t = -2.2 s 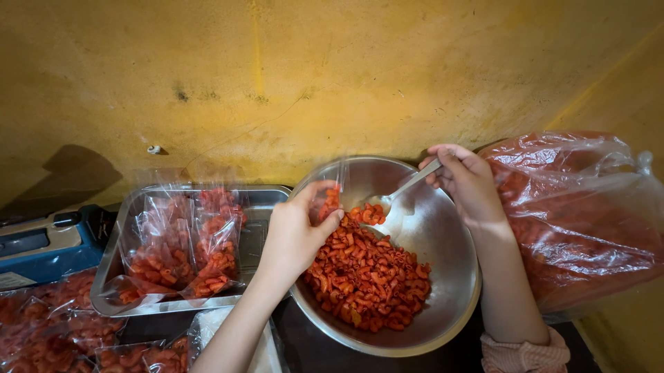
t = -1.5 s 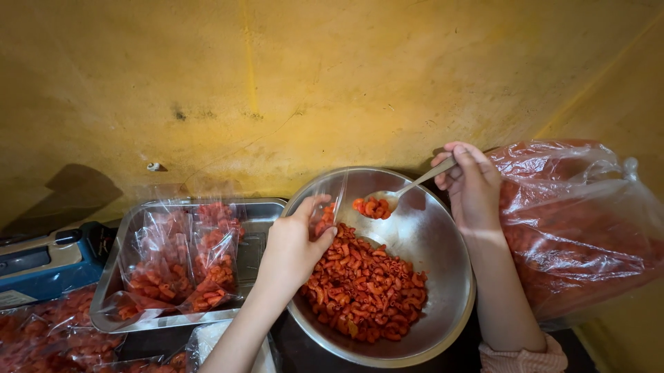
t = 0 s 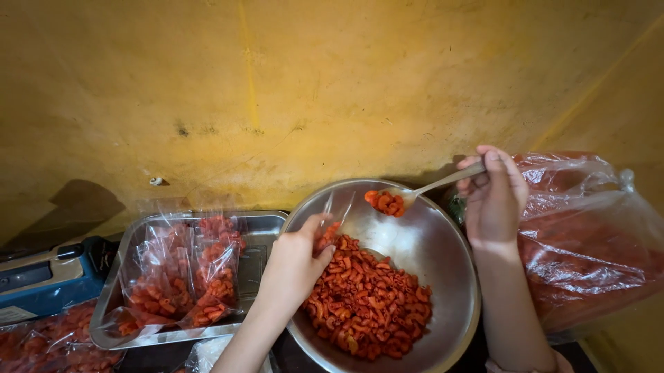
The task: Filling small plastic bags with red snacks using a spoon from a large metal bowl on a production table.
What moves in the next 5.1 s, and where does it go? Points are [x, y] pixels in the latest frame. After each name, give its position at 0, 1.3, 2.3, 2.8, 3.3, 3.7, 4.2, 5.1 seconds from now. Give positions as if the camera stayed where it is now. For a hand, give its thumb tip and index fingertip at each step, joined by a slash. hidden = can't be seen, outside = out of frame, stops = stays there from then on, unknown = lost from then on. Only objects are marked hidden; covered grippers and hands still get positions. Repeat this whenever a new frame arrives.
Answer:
metal spoon: [425, 189] [410, 218] [401, 222] [400, 222] [398, 221] [392, 223] [388, 224] [385, 218]
small clear bag of red snacks: [331, 228] [354, 244] [339, 224] stops
left hand: [330, 247]/[330, 215] [351, 267]/[353, 234] [343, 252]/[338, 219] stops
right hand: [490, 155]/[479, 154] [445, 205]/[437, 193] [411, 192]/[406, 191] [415, 187]/[410, 186] [416, 187]/[412, 185] [413, 188]/[409, 185] stops

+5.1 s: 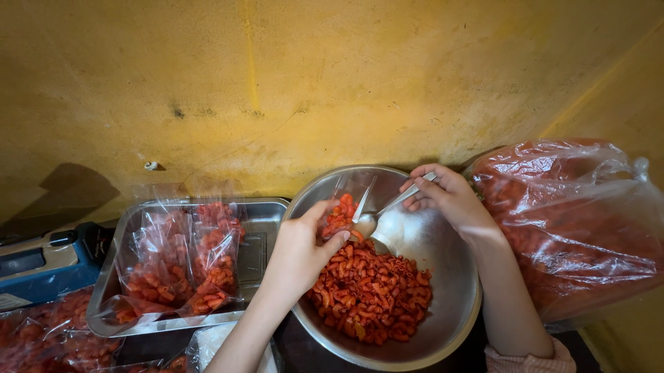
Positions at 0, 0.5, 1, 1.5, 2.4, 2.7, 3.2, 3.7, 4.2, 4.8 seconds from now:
metal spoon: [388, 206] [413, 180] [423, 167] [418, 166] [399, 210] stops
small clear bag of red snacks: [341, 211] [337, 210] [354, 224] [354, 219] [344, 213] [341, 212] [355, 230] [337, 247] [272, 298] [198, 262]
left hand: [344, 239]/[339, 206] [346, 238]/[337, 198] [359, 261]/[349, 214] [355, 256]/[349, 209] [346, 239]/[343, 216] [348, 239]/[344, 216] [360, 255]/[364, 232] [362, 261]/[356, 197] [271, 272]/[286, 263] [202, 359]/[182, 372]
right hand: [417, 181]/[410, 176] [461, 152]/[456, 150] [484, 148]/[483, 144] [479, 153]/[475, 146] [415, 180]/[414, 166] [420, 179]/[416, 171] [388, 225]/[376, 211] [374, 234]/[369, 227] [287, 276]/[282, 277] [207, 276]/[207, 277]

